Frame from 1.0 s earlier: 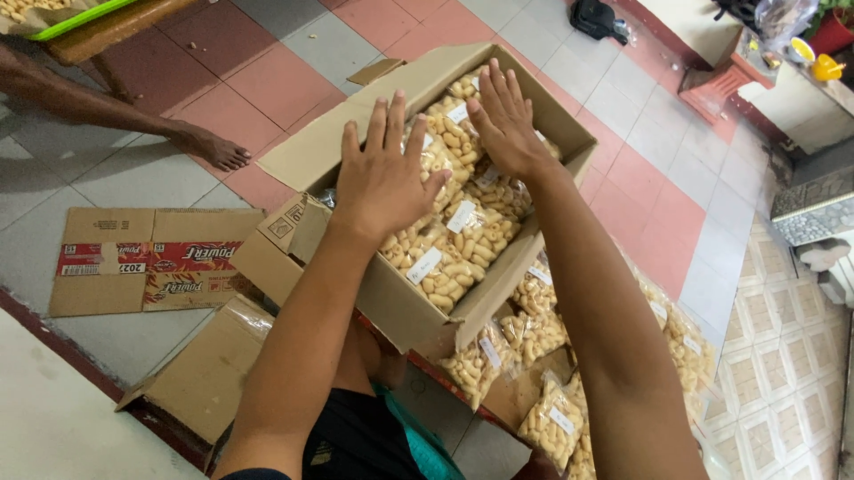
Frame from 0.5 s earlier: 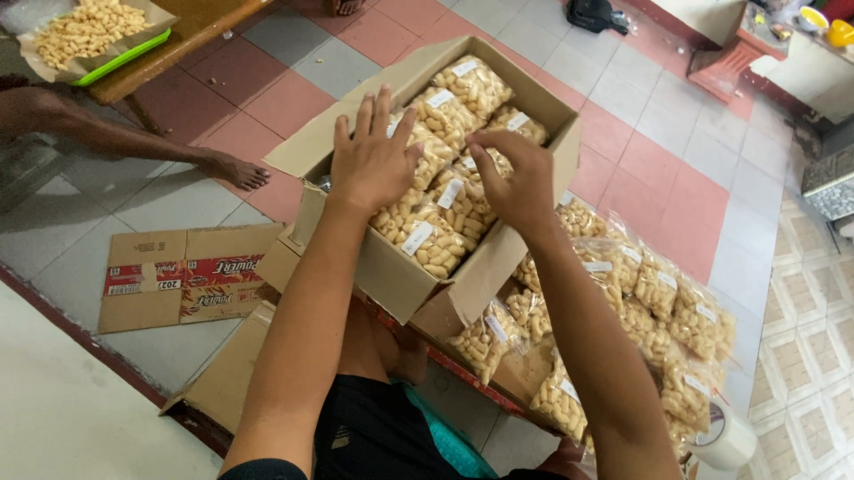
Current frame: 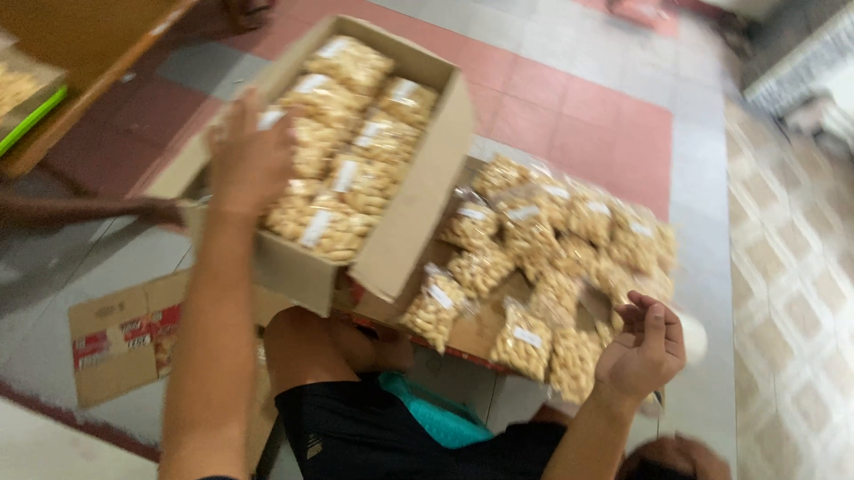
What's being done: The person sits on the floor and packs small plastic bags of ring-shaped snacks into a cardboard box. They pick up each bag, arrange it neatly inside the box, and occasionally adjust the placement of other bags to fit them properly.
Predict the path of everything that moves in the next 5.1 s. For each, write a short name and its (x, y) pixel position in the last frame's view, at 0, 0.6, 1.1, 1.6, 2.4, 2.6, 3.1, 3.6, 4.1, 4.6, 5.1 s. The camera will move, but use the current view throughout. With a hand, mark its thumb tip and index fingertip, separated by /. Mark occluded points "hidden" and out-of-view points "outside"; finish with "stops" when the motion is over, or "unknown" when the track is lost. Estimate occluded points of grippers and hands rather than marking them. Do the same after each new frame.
clear labeled bag of ring-shaped snacks: (643, 289) (643, 289) (643, 289) (643, 322) (581, 341) (542, 342) (532, 346) (521, 337) (529, 344) stops
left hand: (284, 149)/(298, 116) (427, 241)/(427, 206) (638, 338)/(635, 309) (638, 339)/(641, 318) (581, 364)/(567, 318) (539, 332)/(541, 318) (524, 331)/(528, 327) (508, 318)/(514, 320) (529, 329)/(533, 331) (514, 319)/(512, 329) (520, 327)/(519, 333)
right hand: (657, 308)/(645, 304) (707, 387)/(690, 378) (712, 390)/(699, 382) (712, 393)/(700, 386) (609, 343)/(609, 351) (560, 336)/(568, 350) (555, 327)/(554, 333) (539, 329)/(546, 320) (539, 327)/(548, 325) (569, 328)/(559, 326) (577, 329)/(567, 327)

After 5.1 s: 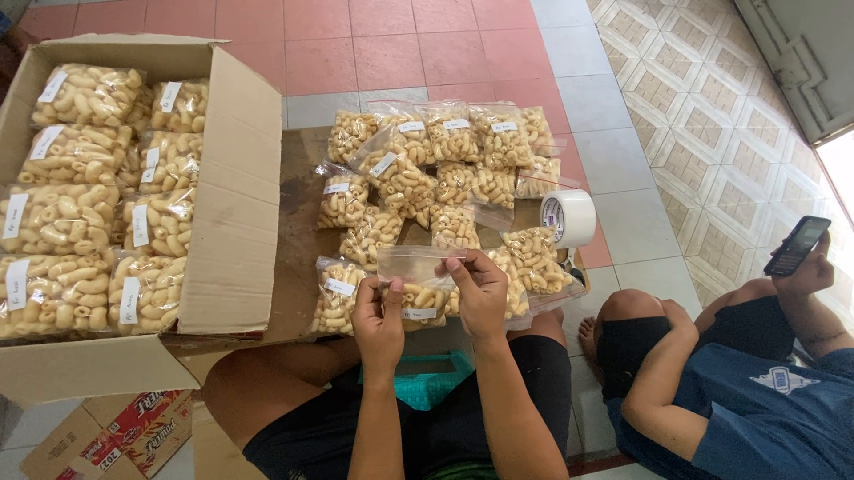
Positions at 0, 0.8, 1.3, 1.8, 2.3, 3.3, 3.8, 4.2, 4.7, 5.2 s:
clear labeled bag of ring-shaped snacks: (422, 293) (422, 295) (415, 333) (413, 354) (377, 344) (438, 282) (447, 287) (449, 284) (415, 281) (418, 283)
left hand: (398, 284)/(401, 289) (401, 284)/(381, 267) (420, 295)/(397, 258) (403, 312)/(381, 259) (356, 291)/(354, 276) (405, 290)/(391, 270) (403, 299)/(401, 259) (450, 314)/(429, 267) (416, 303)/(391, 264) (414, 294)/(414, 272)
right hand: (453, 257)/(446, 258) (446, 259)/(456, 241) (375, 353)/(379, 297) (395, 402)/(359, 312) (374, 422)/(347, 296) (442, 292)/(467, 244) (453, 296)/(469, 252) (466, 311)/(479, 257) (449, 302)/(449, 254) (449, 281)/(457, 255)

